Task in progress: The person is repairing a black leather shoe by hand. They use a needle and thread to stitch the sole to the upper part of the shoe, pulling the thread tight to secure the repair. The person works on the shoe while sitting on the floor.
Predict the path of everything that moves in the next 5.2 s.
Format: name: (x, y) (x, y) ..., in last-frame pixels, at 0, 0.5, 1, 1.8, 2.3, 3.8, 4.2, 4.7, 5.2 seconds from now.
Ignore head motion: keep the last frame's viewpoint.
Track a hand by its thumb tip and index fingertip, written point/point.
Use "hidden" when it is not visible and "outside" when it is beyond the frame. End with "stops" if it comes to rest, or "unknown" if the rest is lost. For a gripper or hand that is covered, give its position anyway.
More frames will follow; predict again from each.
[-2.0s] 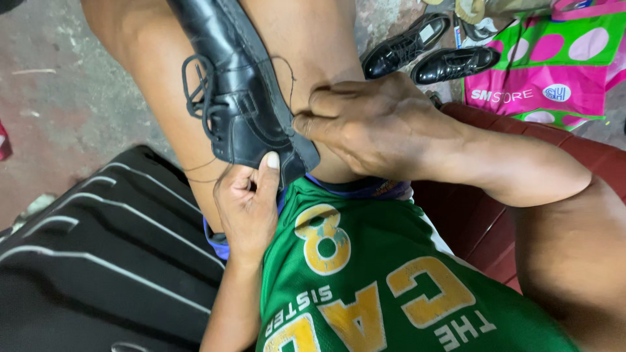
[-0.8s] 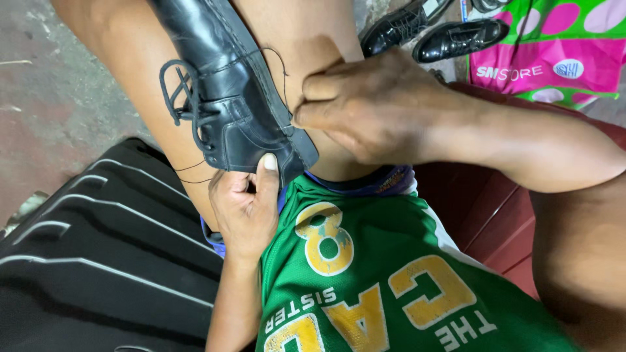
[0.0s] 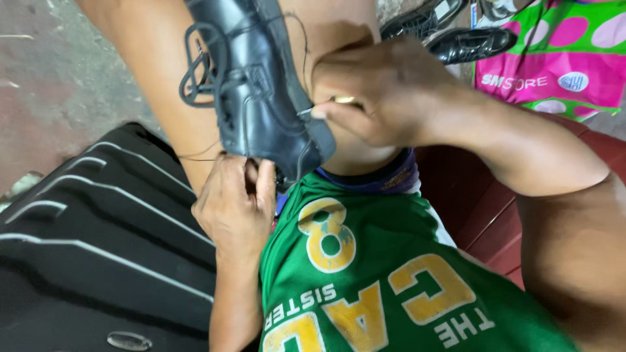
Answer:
black leather lace-up shoe: (256, 83) (253, 84) (248, 90) (246, 87) (250, 68) (247, 68) (245, 61) (239, 65) (260, 59)
stitching awl with brass handle: (331, 103) (317, 113) (336, 103) (367, 87) (374, 105) (376, 125) (352, 136) (358, 128) (345, 137)
black stitching thread: (305, 54) (304, 55) (306, 55) (313, 69) (317, 66) (299, 135) (279, 132) (312, 149) (342, 63)
left hand: (265, 155)/(248, 155) (253, 157)/(271, 150) (272, 146)/(276, 166) (270, 156)/(274, 163) (334, 127)/(319, 124) (269, 153)/(247, 123) (253, 140)/(230, 111) (319, 148)/(299, 90) (340, 154)/(256, 77)
right hand: (318, 113)/(338, 98) (321, 122)/(331, 107) (347, 126)/(333, 114) (347, 117)/(393, 73) (354, 129)/(393, 95) (357, 143)/(354, 133) (335, 159)/(324, 96) (339, 150)/(340, 140) (376, 65)/(382, 57)

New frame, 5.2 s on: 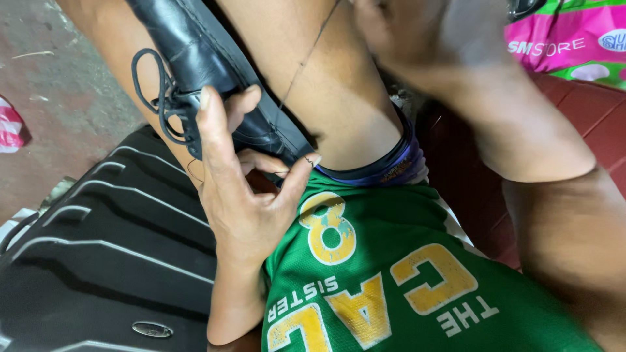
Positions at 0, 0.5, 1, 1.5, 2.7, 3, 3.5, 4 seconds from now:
black leather lace-up shoe: (210, 73) (202, 80) (221, 95) (233, 103) (228, 103) (225, 94) (228, 87) (225, 89)
stitching awl with brass handle: (312, 139) (300, 148) (306, 128) (309, 116) (304, 107) (301, 108) (297, 109) (319, 83)
black stitching thread: (303, 65) (290, 59) (283, 53) (293, 40) (280, 38) (293, 25) (263, 34) (253, 34)
left hand: (313, 155)/(201, 94) (251, 168)/(215, 150) (252, 167)/(245, 158) (224, 165)/(203, 163) (209, 151)/(203, 160) (205, 178)/(198, 215) (254, 165)/(245, 151) (243, 151)/(250, 146)
right hand: (337, 63)/(343, 53) (319, 142)/(288, 113) (275, 178)/(263, 97) (273, 163)/(270, 91) (273, 156)/(269, 86) (270, 152)/(264, 84) (270, 151)/(262, 73) (326, 105)/(289, 36)

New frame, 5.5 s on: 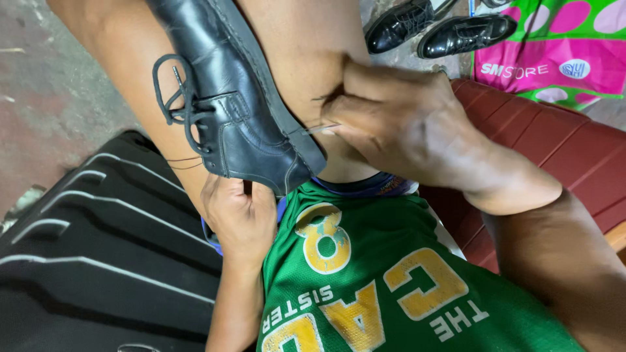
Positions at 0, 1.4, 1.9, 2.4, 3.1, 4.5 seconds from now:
black leather lace-up shoe: (237, 98) (229, 96) (229, 97) (234, 92) (221, 93) (227, 98)
stitching awl with brass handle: (323, 127) (291, 126) (281, 120) (285, 120) stops
left hand: (262, 163)/(258, 151) (259, 147)/(261, 136) (266, 146)/(269, 143) (270, 142)/(272, 138) (254, 149)/(249, 127) (260, 148)/(262, 139)
right hand: (327, 125)/(331, 112) (332, 141)/(293, 115) (331, 143)/(290, 108) (308, 147)/(315, 133) (341, 133)/(302, 109) (332, 129)/(306, 115)

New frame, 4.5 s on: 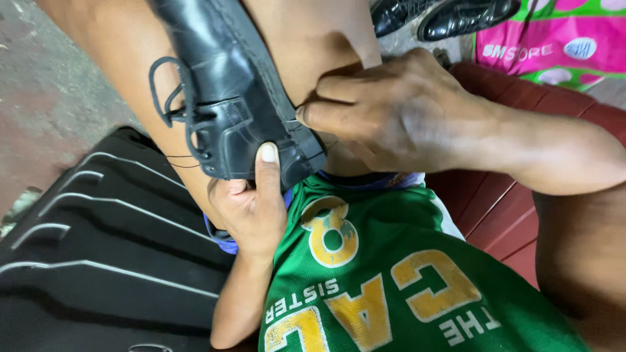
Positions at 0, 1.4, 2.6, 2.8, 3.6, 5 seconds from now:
black leather lace-up shoe: (230, 96) (241, 96) (261, 100) (259, 96) (225, 83) (224, 88)
stitching awl with brass handle: (295, 119) (329, 117) (345, 104) (349, 107) (314, 119) hidden
black stitching thread: (182, 160) (188, 170) (219, 165) (339, 142) (191, 166) (186, 163)
left hand: (265, 149)/(267, 138) (170, 203)/(175, 203) (240, 164)/(222, 162) (237, 160)/(225, 161) (234, 180)/(248, 179) (260, 152)/(267, 146)
right hand: (342, 129)/(315, 116) (305, 124)/(316, 115) (319, 116)/(330, 108) (321, 117)/(333, 112) (320, 132)/(319, 114) (321, 119)/(335, 99)

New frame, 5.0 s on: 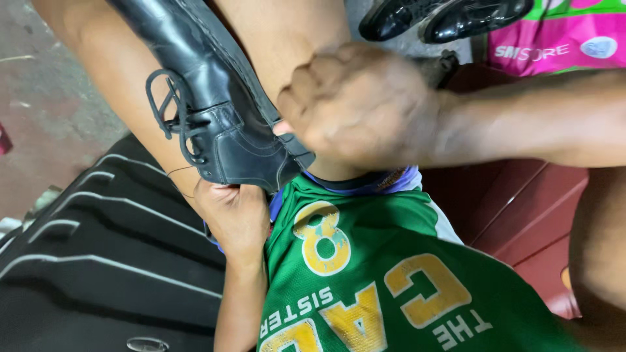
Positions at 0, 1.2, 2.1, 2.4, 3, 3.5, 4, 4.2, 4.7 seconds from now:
black leather lace-up shoe: (213, 98) (194, 83) (199, 79) (201, 80) (203, 113) (212, 103) stops
stitching awl with brass handle: hidden hidden hidden hidden (304, 138) (290, 121) (267, 134) (314, 119) (292, 137)
black stitching thread: (178, 172) hidden (296, 79) (276, 63) (248, 79) (218, 173) (197, 182) (187, 186) (265, 90)
left hand: (252, 157)/(258, 151) (244, 144)/(232, 139) (311, 156)/(194, 95) (313, 156)/(189, 96) (216, 172)/(190, 172) (198, 190)/(198, 223) (248, 181)/(243, 177) (239, 175)/(236, 166) (235, 173)/(232, 198)
right hand: (303, 124)/(314, 105) (310, 178)/(292, 124) (327, 106)/(329, 93) (376, 81)/(366, 63) (291, 188)/(269, 113) (258, 169)/(247, 95) (288, 174)/(260, 86) (339, 125)/(297, 90) (309, 144)/(308, 131)

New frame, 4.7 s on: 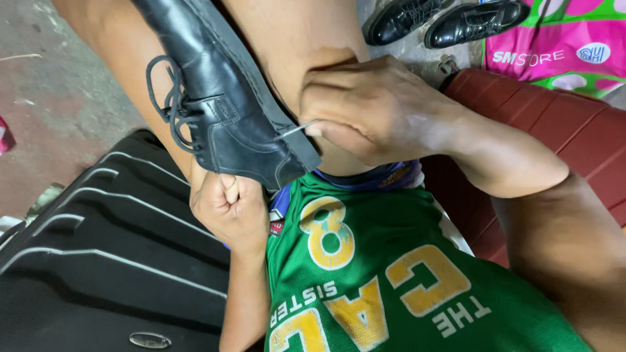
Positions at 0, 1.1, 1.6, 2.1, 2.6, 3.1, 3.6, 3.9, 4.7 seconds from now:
stitching awl with brass handle: (301, 127) (262, 150) (270, 135) (278, 121) hidden hidden hidden (284, 112) hidden
black stitching thread: (274, 88) (198, 182) (308, 103) (292, 58) stops
left hand: (242, 167)/(238, 191) (255, 166)/(250, 179) (275, 150)/(271, 144) (275, 152)/(274, 142) (276, 148)/(273, 141) (277, 148)/(274, 134) (276, 151)/(277, 143) (275, 150)/(274, 144) (282, 147)/(276, 139)
right hand: (317, 135)/(317, 121) (257, 155)/(274, 148) (346, 85)/(347, 89) (316, 128)/(286, 115) (319, 154)/(280, 107) (297, 136)/(299, 119) (319, 127)/(293, 111) (319, 117)/(296, 107) (296, 116)/(290, 108)

